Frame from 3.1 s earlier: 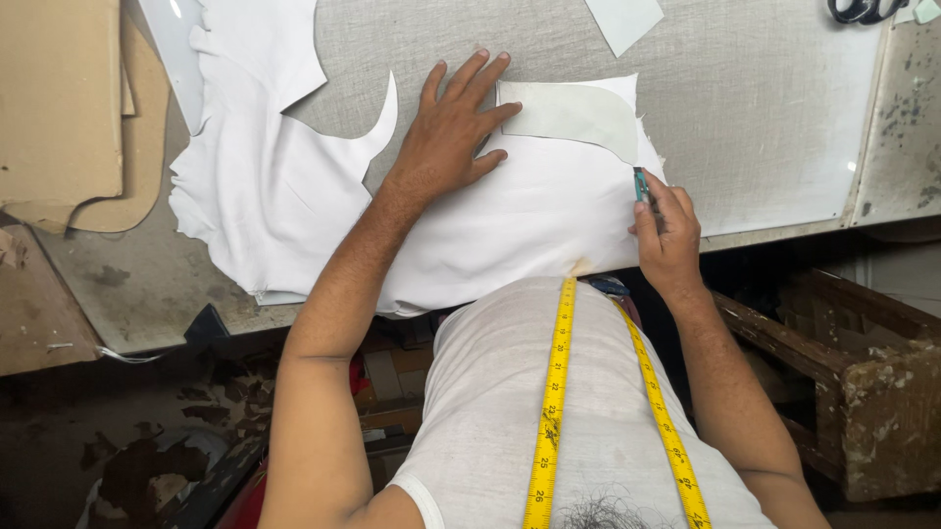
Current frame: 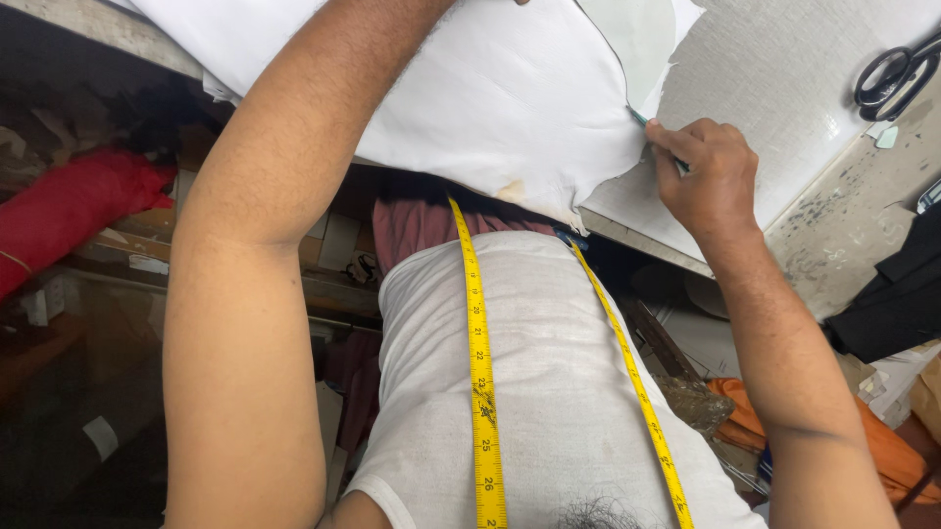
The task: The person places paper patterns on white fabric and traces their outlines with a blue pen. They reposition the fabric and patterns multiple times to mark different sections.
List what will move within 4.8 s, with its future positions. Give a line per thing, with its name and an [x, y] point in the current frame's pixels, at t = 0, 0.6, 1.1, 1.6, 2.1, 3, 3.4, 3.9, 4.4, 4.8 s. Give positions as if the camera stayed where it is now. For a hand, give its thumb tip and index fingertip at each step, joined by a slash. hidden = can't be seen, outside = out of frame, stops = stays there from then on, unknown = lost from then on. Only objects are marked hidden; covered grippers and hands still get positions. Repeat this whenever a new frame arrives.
teal pen-like cutter: [647, 125] [643, 115] [769, 140] [729, 83] [695, 32] [696, 78] hidden hidden hidden [677, 136]
thin white fabric scrap: hidden hidden hidden hidden hidden [676, 70] [662, 73] [654, 74] [649, 80] [650, 86]
right hand: [655, 149]/[650, 140] [690, 125]/[662, 120] [757, 160]/[767, 128] [718, 90]/[732, 55] [703, 54]/[703, 39] [698, 107]/[702, 90] [696, 106]/[696, 92] [692, 113]/[694, 99] [688, 120]/[692, 104] [674, 138]/[682, 121]

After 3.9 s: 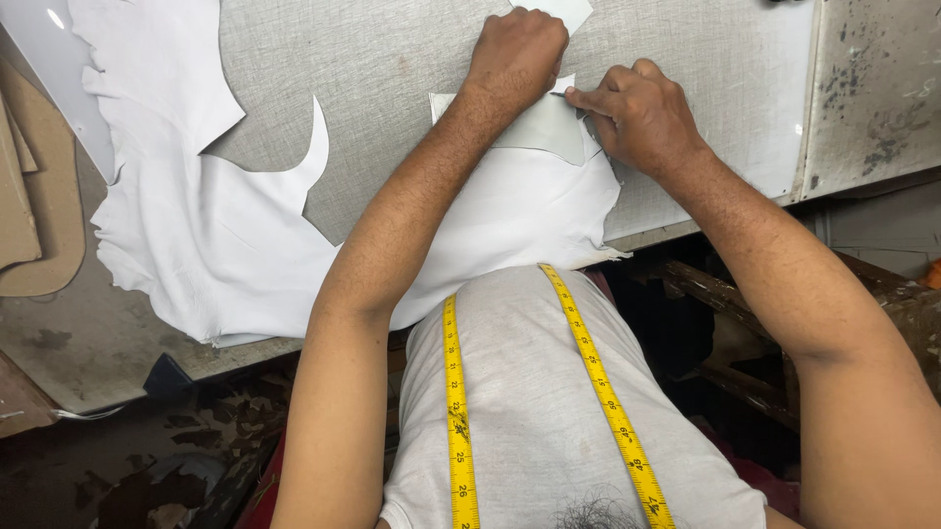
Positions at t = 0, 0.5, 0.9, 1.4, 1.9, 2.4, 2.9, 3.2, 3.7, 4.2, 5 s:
teal pen-like cutter: hidden hidden [597, 129] [603, 172] [606, 200] [632, 159] [473, 174] [462, 144] [453, 138] [466, 192] [789, 5]
short pale green curved paper pattern: [537, 128] [537, 128] [537, 128] [537, 128] [537, 128] [537, 128] [537, 128] [537, 128] [537, 128] [537, 128] outside
thin white fabric scrap: [565, 84] [570, 88] [578, 90] [587, 100] [591, 91] [229, 40] hidden hidden hidden outside outside
left hand: [544, 60]/[543, 62] [555, 81]/[546, 69] [553, 68]/[551, 63] [559, 64]/[554, 60] [560, 58]/[558, 54] [316, 52]/[297, 16] [455, 77]/[455, 68] [461, 74]/[457, 64] [468, 74]/[470, 67] [459, 64]/[464, 65] outside
right hand: [586, 108]/[576, 100] [589, 114]/[578, 104] [593, 133]/[587, 118] [589, 173]/[588, 147] [594, 199]/[595, 174] [627, 170]/[636, 139] [497, 170]/[491, 130] [474, 141]/[470, 107] [467, 145]/[462, 114] [477, 189]/[469, 161] outside

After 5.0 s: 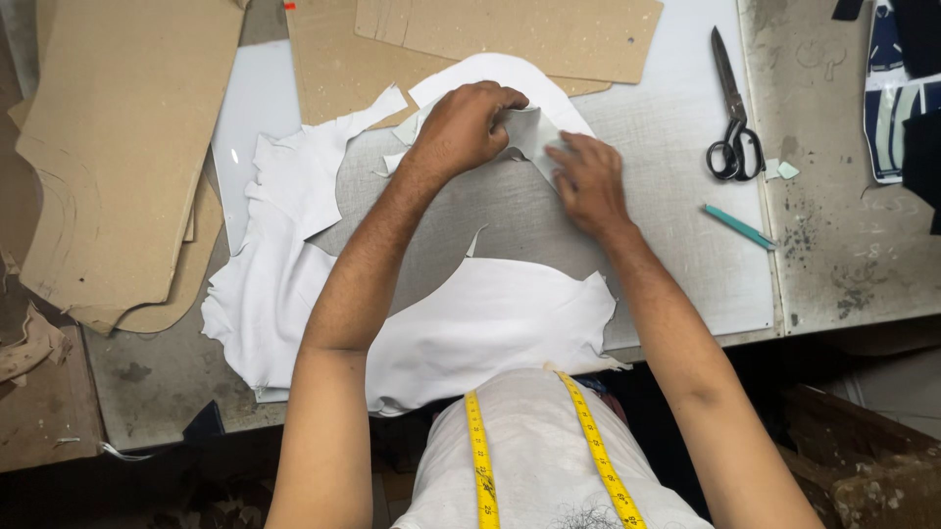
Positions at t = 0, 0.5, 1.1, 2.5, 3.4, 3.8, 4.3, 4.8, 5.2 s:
large white fabric sheet: [434, 331] [434, 331] [434, 331] [429, 310] [453, 280] [484, 306] stops
short pale green curved paper pattern: [532, 135] [509, 75] [522, 93] outside outside outside outside outside outside
large cardboard pattern with red mark: [353, 73] [353, 73] [353, 73] [353, 73] [353, 73] [442, 54] [409, 78] [376, 191] [359, 205]
narrow cardboard pattern with hole: [515, 29] [515, 29] [515, 29] [515, 29] [515, 29] outside outside [454, 135] [416, 167]
long pale green curved paper pattern: hidden hidden [562, 162] [716, 32] [716, 32] [716, 32] [690, 18] [741, 26] [788, 33]
white collar-shaped cutout: [500, 71] [500, 71] [500, 71] [500, 71] [500, 71] [500, 71] [671, 23] [636, 6] [645, 31]
left hand: [496, 133]/[520, 107] [473, 76]/[489, 34] [493, 110]/[492, 89] [279, 237]/[266, 236] [391, 95]/[371, 80] [339, 55]/[334, 56] [296, 113]/[287, 95] [242, 220]/[221, 196] [239, 202]/[212, 207]
right hand: [563, 176]/[558, 151] [536, 139]/[556, 99] [534, 115]/[554, 96] [619, 207]/[625, 188] [625, 220]/[622, 201] [650, 119]/[652, 92] outside [702, 18]/outside [528, 216]/[556, 149]

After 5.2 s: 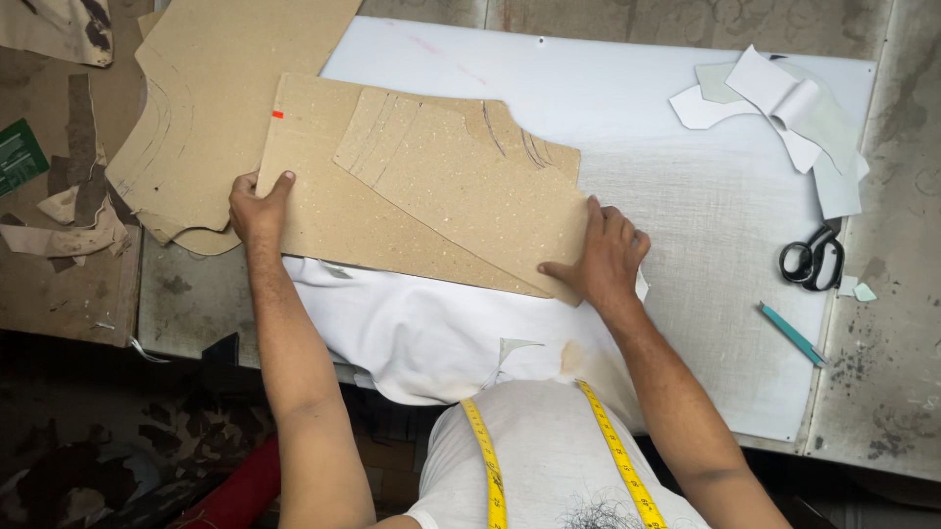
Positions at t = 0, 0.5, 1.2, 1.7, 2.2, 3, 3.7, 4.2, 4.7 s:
short pale green curved paper pattern: [801, 110] [801, 110] [801, 110] hidden hidden hidden [636, 215] [592, 146] [584, 153]
narrow cardboard pattern with hole: [470, 191] [593, 266] [609, 277] [613, 271] [600, 267] [643, 275] stops
white curved fabric piece: [772, 100] [772, 100] [772, 100] hidden hidden [747, 76] [817, 122] stops
left hand: [290, 180]/[264, 179] [276, 216]/[237, 221] [564, 224]/[559, 181] [560, 212]/[559, 181] [565, 213]/[563, 177] [556, 199]/[556, 163] [603, 232]/[603, 225] [538, 141]/[530, 127] [550, 195]/[541, 165]
right hand: [554, 264]/[595, 210] [669, 342]/[682, 310] [665, 360]/[701, 324] [695, 355]/[698, 321] [669, 354]/[694, 319] [769, 108]/[781, 86] [663, 181]/[668, 176] [643, 136]/[654, 121] [642, 135]/[651, 125]

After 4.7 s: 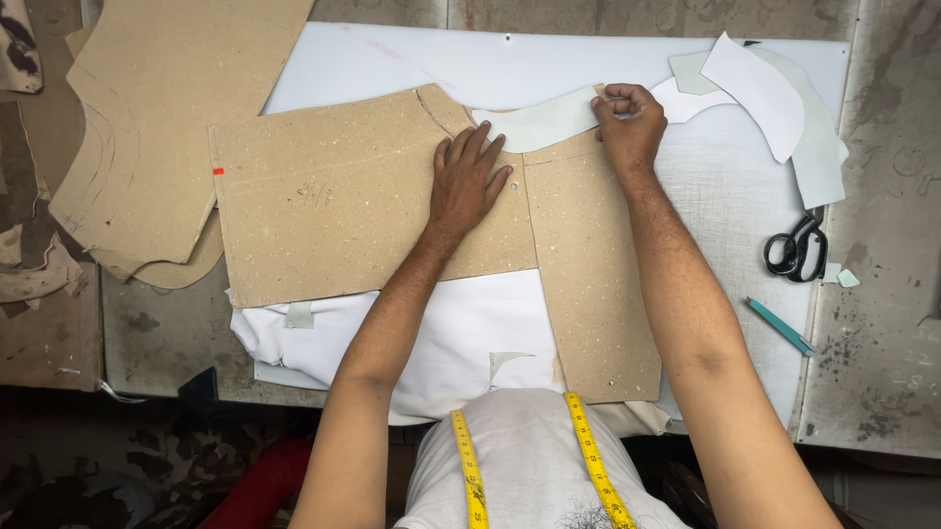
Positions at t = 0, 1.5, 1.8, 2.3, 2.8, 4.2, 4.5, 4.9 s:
left hand: [509, 169]/[499, 138] [492, 159]/[487, 134] [493, 156]/[488, 131] [495, 157]/[490, 131] [505, 203]/[519, 165] outside outside/[512, 482] [478, 426]/[478, 321]
right hand: [598, 105]/[608, 95] [587, 118]/[612, 85] [587, 115]/[613, 81] [622, 100]/[640, 75] [573, 274]/[571, 261] [587, 334]/[588, 321] [576, 326]/[579, 310] [551, 305]/[558, 278]

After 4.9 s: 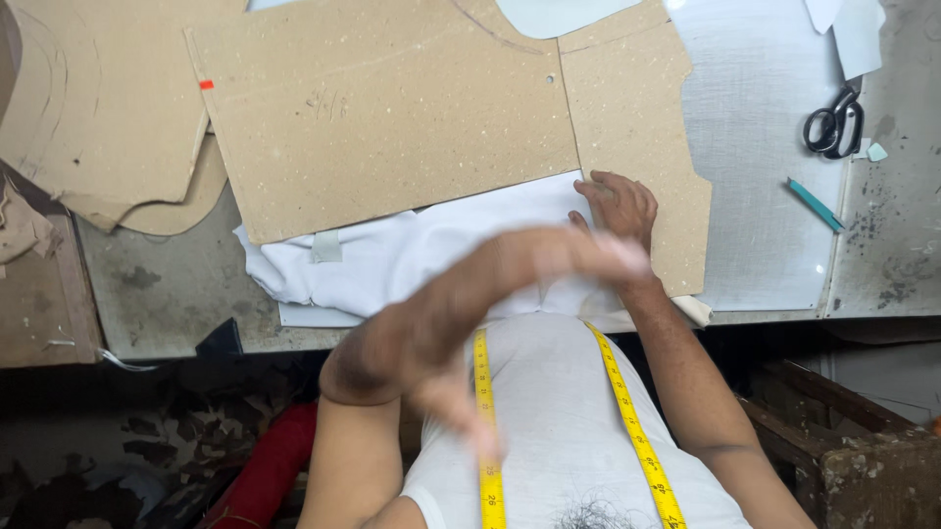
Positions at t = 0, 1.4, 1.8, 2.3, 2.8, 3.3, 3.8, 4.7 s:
large white fabric sheet: [419, 250] [419, 250] [419, 250] [467, 222] [461, 231] [470, 229] [481, 193] [481, 193]
short pale green curved paper pattern: [559, 13] outside outside hidden hidden hidden hidden hidden
large cardboard pattern with red mark: [382, 110] outside outside [374, 25] stops
narrow cardboard pattern with hole: [640, 140] outside outside [672, 63] stops
white curved fabric piece: [823, 12] [823, 12] [823, 12] [823, 12] outside outside outside [658, 50]
left hand: [557, 374]/[557, 252] [485, 48]/outside [495, 8]/outside [325, 183]/[291, 154] [269, 208]/[249, 194] [345, 194]/[332, 164] [658, 243]/[664, 177] [581, 210]/[582, 181]
right hand: [578, 216]/[584, 185] [584, 9]/outside outside [697, 213]/[713, 189] [632, 243]/[647, 236] [655, 223]/[663, 215] outside [600, 211]/[603, 163]

